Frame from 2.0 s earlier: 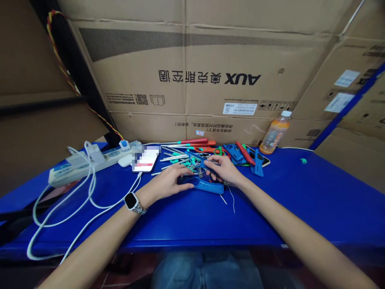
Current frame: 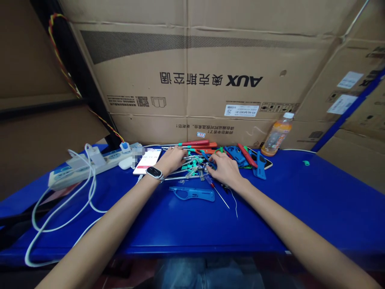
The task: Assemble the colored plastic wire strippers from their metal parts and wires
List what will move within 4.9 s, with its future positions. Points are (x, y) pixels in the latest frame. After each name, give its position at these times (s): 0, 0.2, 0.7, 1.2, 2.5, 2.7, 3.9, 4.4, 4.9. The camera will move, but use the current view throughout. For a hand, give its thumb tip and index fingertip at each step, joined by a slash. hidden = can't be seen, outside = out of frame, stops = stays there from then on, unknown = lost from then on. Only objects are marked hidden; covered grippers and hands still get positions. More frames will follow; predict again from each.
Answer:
blue plastic casing half (smooth cover): (212, 166) (212, 166) (212, 168) hidden hidden hidden hidden (218, 172) (218, 172)
metal tube with white wire: hidden hidden hidden (183, 148) (179, 175) (181, 179) (179, 180) (155, 185) (152, 185)
clear plastic cartridge with metal valve: hidden hidden hidden hidden (203, 176) (205, 179) (204, 182) (203, 190) (203, 193)
left hand: (184, 159)/(186, 158) (186, 159)/(187, 158) (183, 151)/(186, 150) (187, 150)/(193, 141) (188, 180)/(187, 176) (194, 183)/(198, 174) (193, 184)/(195, 182) (191, 195)/(191, 197) (185, 197)/(187, 199)
right hand: (208, 166)/(209, 163) (207, 165)/(208, 163) (208, 168)/(207, 167) (197, 163)/(198, 151) (197, 180)/(198, 184) (196, 181)/(199, 188) (201, 181)/(197, 180) (197, 194)/(197, 196) (198, 197)/(196, 199)

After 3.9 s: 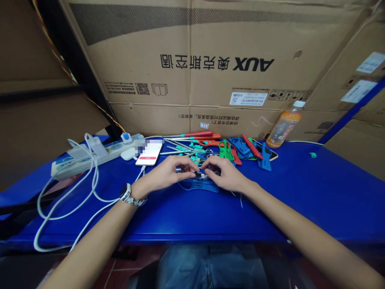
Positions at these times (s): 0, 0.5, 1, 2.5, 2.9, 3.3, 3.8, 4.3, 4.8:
metal tube with white wire: (182, 170) (158, 175) (156, 175) (155, 175) (154, 175) (154, 176) (153, 176) (152, 176) (157, 175)
clear plastic cartridge with metal valve: (208, 173) (207, 180) (207, 183) (207, 183) (205, 183) (208, 183) (210, 182) (212, 180) (212, 175)
left hand: (197, 174)/(199, 172) (195, 186)/(194, 188) (189, 187)/(191, 189) (187, 184)/(189, 189) (188, 184)/(191, 189) (191, 185)/(192, 191) (191, 185)/(194, 184) (192, 182)/(192, 180) (199, 186)/(199, 176)
right hand: (205, 172)/(201, 171) (201, 185)/(201, 187) (202, 187)/(200, 190) (202, 187)/(199, 190) (204, 189)/(198, 191) (203, 186)/(198, 186) (206, 186)/(207, 181) (207, 182)/(206, 181) (209, 176)/(210, 176)

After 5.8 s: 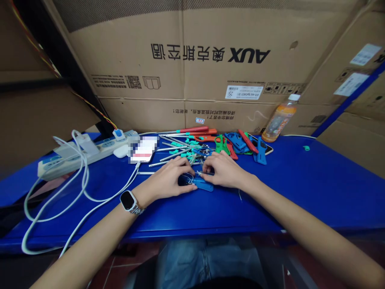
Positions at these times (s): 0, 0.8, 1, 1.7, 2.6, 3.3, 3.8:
metal tube with white wire: (151, 173) (151, 173) (151, 173) (149, 173) (143, 173) stops
left hand: (197, 187)/(196, 177) (195, 175)/(196, 174) (196, 176)/(197, 175) (186, 178)/(196, 173) (186, 176)/(191, 174) (188, 176)/(192, 171) (189, 178)/(189, 182)
right hand: (202, 175)/(206, 174) (201, 178)/(199, 172) (202, 179)/(201, 175) (201, 181)/(200, 179) (201, 180)/(199, 178) stops

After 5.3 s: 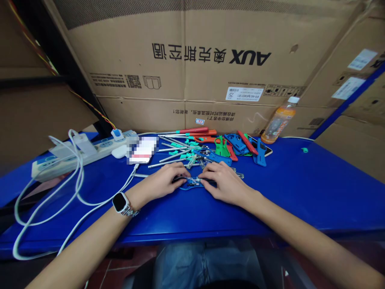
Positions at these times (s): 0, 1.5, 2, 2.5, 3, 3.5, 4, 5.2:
metal tube with white wire: (146, 176) (148, 176) (143, 182) (137, 188) (137, 188) (175, 179) (176, 179) (172, 178)
left hand: (187, 179)/(191, 180) (194, 182)/(196, 183) (192, 183)/(198, 185) (191, 184)/(198, 186) (190, 182)/(197, 183) (185, 178)/(189, 179) (189, 176)/(189, 178) (177, 183)/(186, 184)

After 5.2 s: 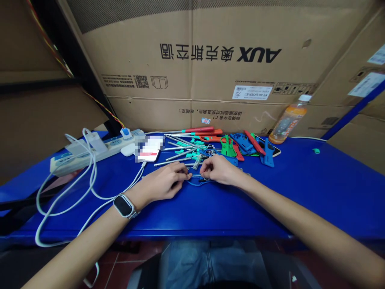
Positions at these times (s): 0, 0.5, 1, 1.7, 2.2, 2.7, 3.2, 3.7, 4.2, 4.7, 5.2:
small green plastic trigger: hidden hidden hidden hidden hidden (188, 155) (193, 152) (198, 154) (197, 160) (195, 179) (199, 180)
left hand: (183, 181)/(191, 183) (182, 178)/(186, 179) (184, 179)/(186, 181) (187, 172)/(190, 172) (184, 155)/(186, 157) (184, 158)/(185, 161) (190, 153)/(191, 152) (198, 155)/(195, 155) (194, 161)/(197, 163) (191, 176)/(193, 180) (192, 177)/(197, 181)
right hand: (206, 175)/(200, 177) (205, 175)/(200, 177) (205, 174)/(200, 177) (213, 166)/(210, 167) (196, 151)/(194, 152) (196, 159)/(195, 160) (193, 148)/(193, 150) (194, 152)/(201, 151) (195, 163)/(199, 156) (208, 182)/(207, 187) (209, 184)/(211, 191)

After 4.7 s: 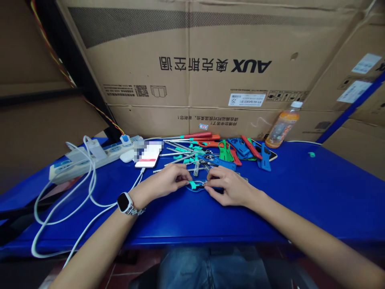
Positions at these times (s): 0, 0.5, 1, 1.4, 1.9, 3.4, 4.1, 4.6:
blue plastic casing half (smooth cover): (224, 164) (224, 164) (224, 164) (224, 164) (224, 164) (214, 161) (201, 173) (200, 181)
left hand: (189, 181)/(191, 185) (191, 182)/(195, 186) (193, 183)/(194, 184) (190, 190)/(192, 188) (189, 189)/(191, 191) (199, 161)/(204, 155) (189, 179)/(189, 172) (184, 185)/(184, 182)
right hand: (206, 187)/(205, 192) (208, 189)/(209, 196) (196, 188)/(197, 181) (197, 185)/(196, 184) (199, 184)/(197, 184) (212, 165)/(209, 156) (205, 182)/(202, 171) (205, 189)/(203, 179)

